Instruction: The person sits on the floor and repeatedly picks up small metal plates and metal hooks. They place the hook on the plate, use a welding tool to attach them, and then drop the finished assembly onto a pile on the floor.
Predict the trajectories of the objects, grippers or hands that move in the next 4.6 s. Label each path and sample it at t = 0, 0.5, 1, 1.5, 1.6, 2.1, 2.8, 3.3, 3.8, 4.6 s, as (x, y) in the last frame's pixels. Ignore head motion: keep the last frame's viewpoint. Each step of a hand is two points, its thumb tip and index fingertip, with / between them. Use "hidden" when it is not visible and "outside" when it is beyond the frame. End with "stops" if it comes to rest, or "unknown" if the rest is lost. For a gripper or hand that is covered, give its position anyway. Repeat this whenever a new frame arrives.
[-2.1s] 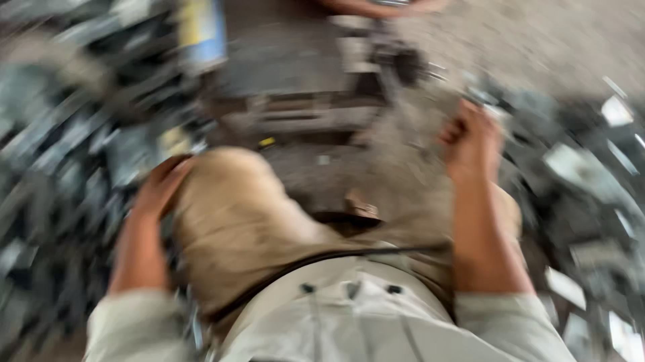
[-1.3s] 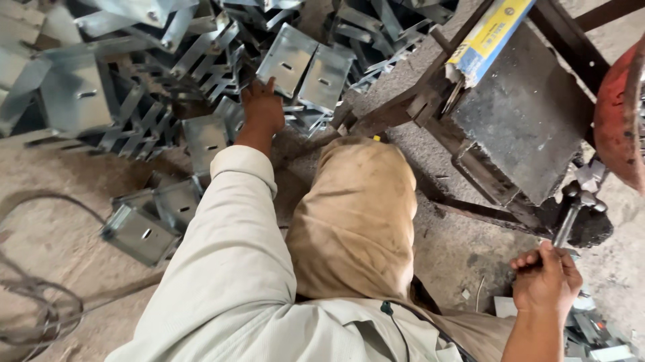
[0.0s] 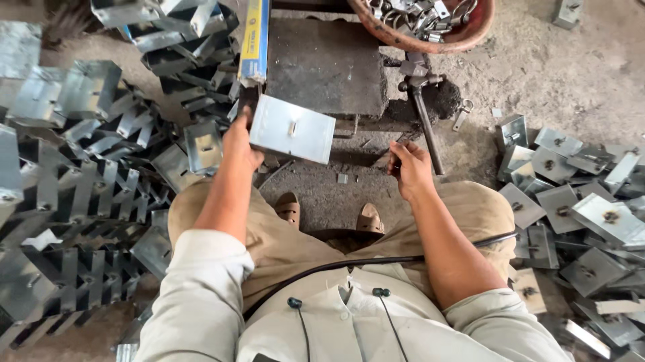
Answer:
slotted metal tray plate: (292, 129) (339, 110) (334, 115) (333, 130) (333, 130) (333, 130) (333, 130) (333, 130) (333, 130) (343, 111)
metal ring hook with tab: hidden hidden hidden hidden hidden outside (334, 85) (326, 98) (326, 95) (332, 99)
ball-peen hammer: (423, 116) (423, 116) (423, 116) (423, 116) (423, 116) (423, 116) (433, 113) (424, 120) (607, 179) (449, 113)
left hand: (246, 106)/(257, 107) (348, 144)/(359, 137) (386, 119)/(381, 106) (429, 3)/outside outside outside (334, 70)/(329, 70) (327, 81)/(324, 82) (331, 78)/(325, 80) (323, 85)/(321, 68)
right hand: (393, 144)/(396, 150) (388, 144)/(390, 150) (371, 151)/(379, 139) (381, 142)/(387, 134) (387, 141)/(391, 133) (384, 143)/(384, 135) (426, 137)/(454, 121) (415, 150)/(430, 138) (586, 220)/(617, 169) (426, 151)/(426, 143)

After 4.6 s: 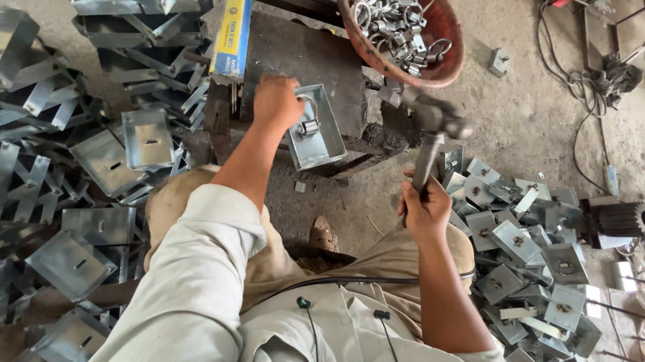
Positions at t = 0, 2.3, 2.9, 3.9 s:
slotted metal tray plate: (314, 128) (306, 89) (298, 103) (298, 105)
metal ring hook with tab: (307, 116) (307, 78) (302, 82) hidden
welding electrode holder with cable: hidden (534, 206) (403, 191) (392, 190)
left hand: (300, 99)/(299, 82) (306, 76)/(304, 69) (298, 77)/(294, 76) (293, 74)/(282, 80)
right hand: (406, 183)/(406, 175) (545, 199)/(548, 198) (376, 190)/(404, 180) (364, 195)/(390, 175)

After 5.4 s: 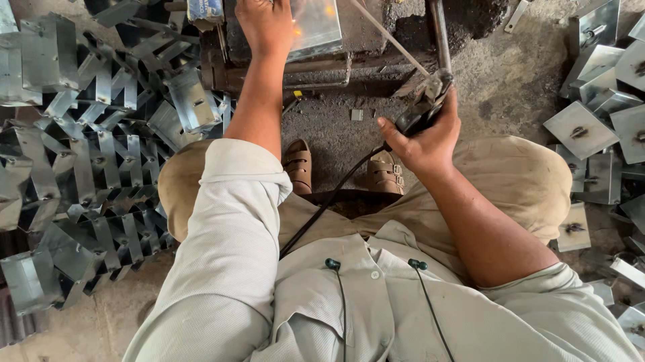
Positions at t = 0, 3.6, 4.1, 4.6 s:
welding electrode holder with cable: (421, 109) (408, 105) (404, 103) (457, 92)
right hand: (383, 122)/(421, 89) (370, 119)/(408, 90) (369, 119)/(407, 95) (425, 91)/(457, 75)

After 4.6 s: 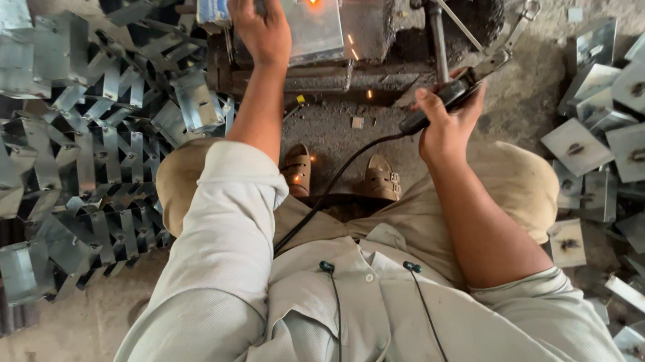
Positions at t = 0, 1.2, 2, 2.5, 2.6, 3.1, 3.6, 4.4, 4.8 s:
slotted metal tray plate: (310, 22) (305, 25) (335, 28) (333, 26) (336, 18) (329, 24) (331, 26) (331, 18) (324, 52)
metal ring hook with tab: hidden (306, 12) (346, 16) (343, 13) hidden hidden hidden hidden (314, 44)
welding electrode holder with cable: (453, 93) (468, 114) (461, 98) (454, 98) (455, 99) (452, 92) (449, 94) (480, 86) (403, 168)
left hand: outside (264, 83)/(338, 70) (288, 77)/(273, 7) (286, 75)/(274, 5) (286, 74)/(276, 5) (284, 71)/(271, 1) (285, 73)/(273, 5) (302, 59)/outside (385, 190)/(382, 174)
right hand: (422, 92)/(454, 76) (462, 100)/(485, 90) (434, 107)/(471, 78) (426, 109)/(454, 84) (427, 108)/(450, 86) (423, 104)/(454, 72) (422, 106)/(451, 74) (457, 98)/(484, 60) (375, 193)/(397, 159)

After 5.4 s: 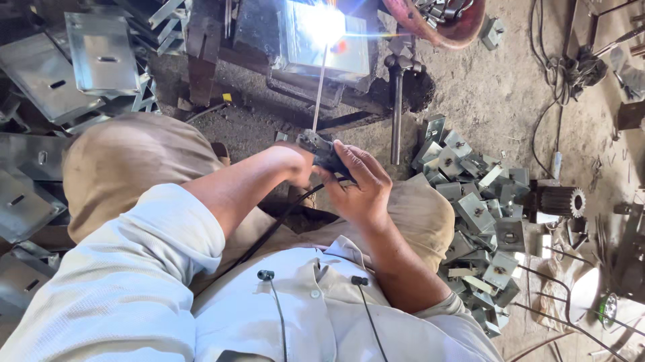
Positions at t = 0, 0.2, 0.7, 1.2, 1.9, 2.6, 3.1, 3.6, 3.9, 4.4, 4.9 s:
slotted metal tray plate: (326, 41) (326, 41) (326, 41) (326, 41) (326, 41) (326, 41) (326, 41) (326, 41) (326, 41) (339, 42) (354, 9)
welding electrode holder with cable: (329, 155) (329, 153) (335, 153) (339, 152) (339, 154) (340, 158) (343, 159) (343, 158) (474, 150) (464, 241) (404, 231)
left hand: (308, 191)/(308, 165) (309, 192)/(307, 171) (309, 191)/(303, 171) (311, 192)/(315, 165) (312, 192)/(314, 167) (307, 190)/(313, 161) (307, 188)/(310, 167) (307, 188)/(304, 171) (303, 180)/(311, 160) (306, 73)/outside (318, 76)/(339, 12)
right hand: (318, 169)/(338, 142) (318, 167)/(338, 140) (318, 165)/(341, 138) (318, 165)/(340, 137) (321, 166)/(343, 138) (324, 171)/(347, 143) (325, 172)/(348, 145) (329, 168)/(354, 143) (505, 153)/(487, 134) (484, 236)/(466, 229) (409, 225)/(395, 222)

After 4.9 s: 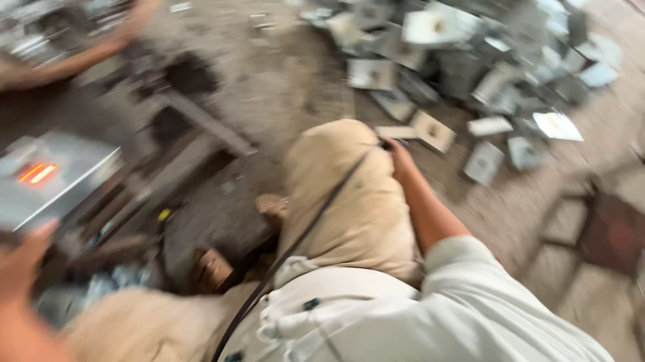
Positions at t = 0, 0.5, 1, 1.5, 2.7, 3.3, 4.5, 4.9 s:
slotted metal tray plate: (50, 181) (266, 64) (479, 26) hidden hidden hidden hidden hidden
welding electrode holder with cable: (388, 145) (371, 145) (391, 141) hidden hidden hidden hidden hidden
slotted metal tray plate: (87, 333) (87, 333) (87, 333) (87, 333) outside (141, 244) (112, 229) (112, 229)
metal ring hook with tab: hidden hidden hidden hidden hidden hidden outside (164, 16)
left hand: (121, 230)/(61, 184) (265, 78)/outside (184, 201)/(162, 174) outside outside (148, 235)/(118, 220) (199, 16)/outside (164, 17)/(151, 21)
right hand: (384, 137)/(376, 145) (372, 134)/(377, 151) (401, 118)/(395, 128) (283, 109)/(292, 119) (217, 219)/(217, 219) (225, 210)/(224, 200) (222, 205)/(219, 190) (226, 180)/(224, 174)

